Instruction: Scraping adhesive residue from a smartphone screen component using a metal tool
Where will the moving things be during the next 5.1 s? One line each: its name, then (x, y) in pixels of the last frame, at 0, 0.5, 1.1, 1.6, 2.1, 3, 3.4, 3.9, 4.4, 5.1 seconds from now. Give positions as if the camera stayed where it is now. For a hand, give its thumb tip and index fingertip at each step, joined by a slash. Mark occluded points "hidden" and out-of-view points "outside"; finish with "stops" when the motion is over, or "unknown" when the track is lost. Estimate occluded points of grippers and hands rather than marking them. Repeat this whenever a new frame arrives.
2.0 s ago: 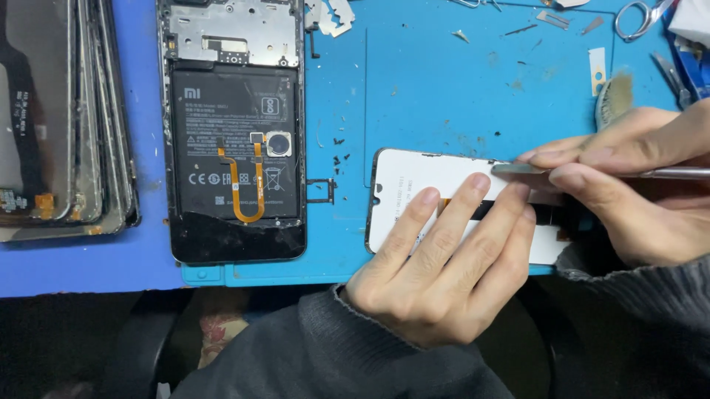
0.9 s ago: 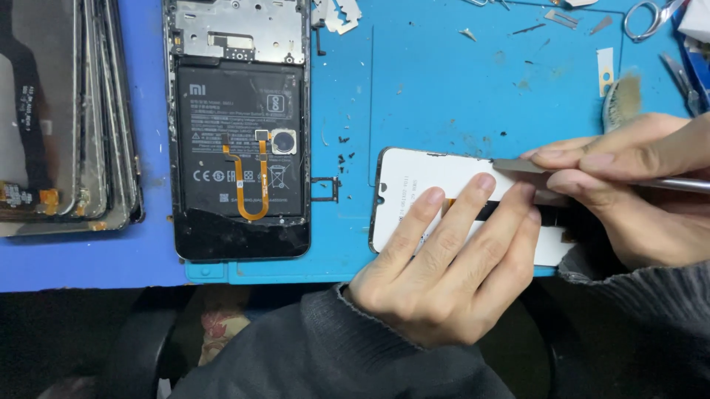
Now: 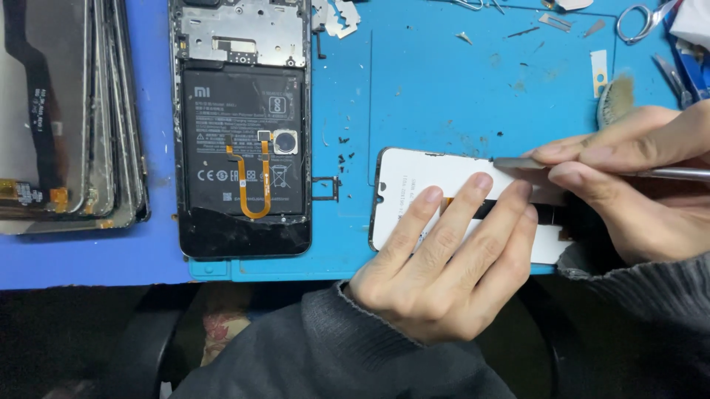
metal scraping tool: (621, 171) (654, 139) (678, 135) (680, 134) (648, 162) (625, 164) (619, 168) (615, 171) (615, 174) (613, 177)
left hand: (521, 238)/(530, 212) (553, 259)/(555, 232) (563, 284)/(561, 154) (603, 302)/(544, 129) (567, 283)/(489, 127) (514, 253)/(508, 197) (513, 248)/(508, 198) (512, 235)/(508, 201) (511, 240)/(508, 201) (514, 227)/(509, 205)
right hand: (557, 143)/(565, 171) (585, 104)/(605, 126) (594, 109)/(630, 128) (615, 103)/(627, 121) (569, 139)/(615, 157) (587, 148)/(613, 155) (582, 154)/(608, 159) (574, 174)/(594, 153) (566, 160)/(597, 158) (561, 160)/(593, 161)

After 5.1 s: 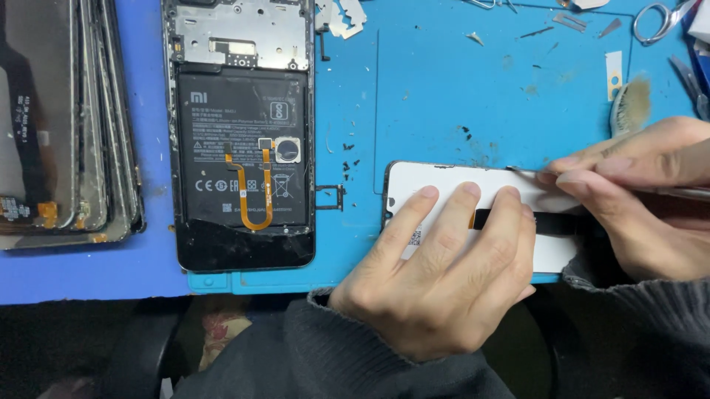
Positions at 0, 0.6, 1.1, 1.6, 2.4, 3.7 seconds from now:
metal scraping tool: (627, 185) (631, 184) (636, 166) (627, 185) (611, 216) (646, 188)
white-backed phone screen: (486, 218) (488, 221) (487, 218) (490, 228) (496, 231) (498, 224)
left hand: (529, 243)/(522, 217) (528, 247)/(522, 217) (529, 238)/(522, 215) (530, 253)/(523, 228) (526, 271)/(534, 219) (531, 239)/(532, 222)
right hand: (572, 166)/(606, 168) (576, 150)/(593, 167) (589, 146)/(620, 154) outside/(690, 128) (550, 180)/(547, 151) (572, 144)/(559, 121)

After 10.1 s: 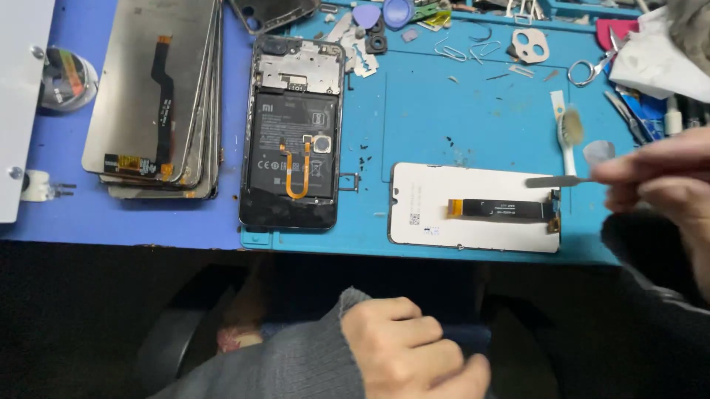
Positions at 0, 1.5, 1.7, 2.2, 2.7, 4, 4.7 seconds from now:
metal scraping tool: hidden (583, 129) (561, 151) (557, 167) (567, 170) (562, 173) (570, 168)
white-backed phone screen: (475, 207) (445, 191) stops
left hand: (460, 329)/(473, 348) (455, 212)/(457, 198) (455, 215)/(460, 199) (451, 221)/(462, 204) (447, 219)/(461, 202) (448, 227)/(465, 206) (449, 228)/(463, 209)

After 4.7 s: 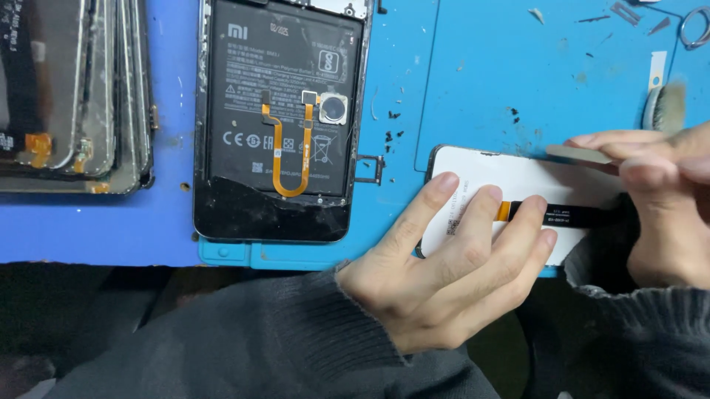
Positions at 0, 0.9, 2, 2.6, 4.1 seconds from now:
metal scraping tool: (660, 168) (643, 176) (639, 175) (634, 177) (656, 176)
right hand: (631, 154)/(601, 163) (596, 150)/(584, 175) (599, 154)/(576, 171) (586, 152)/(574, 173) (600, 148)/(582, 168)

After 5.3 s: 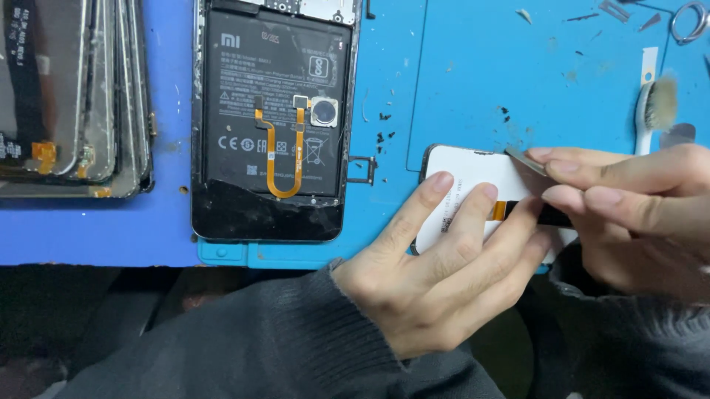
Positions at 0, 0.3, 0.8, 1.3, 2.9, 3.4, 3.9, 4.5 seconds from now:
metal scraping tool: (610, 206) (628, 195) (667, 193) hidden (688, 94) (658, 85) (624, 114) (620, 167)
white-backed phone screen: (515, 208) (517, 207) (519, 208) (518, 218) (518, 218) (523, 223) (515, 227) (509, 219)
left hand: (520, 277)/(545, 230) (520, 269)/(543, 232) (514, 284)/(544, 232) (512, 287)/(546, 244) (513, 282)/(543, 244) (516, 287)/(545, 250) (516, 293)/(541, 254) (514, 280)/(534, 244)
right hand: (577, 188)/(563, 183) (587, 154)/(575, 173) (624, 187)/(638, 182) unknown

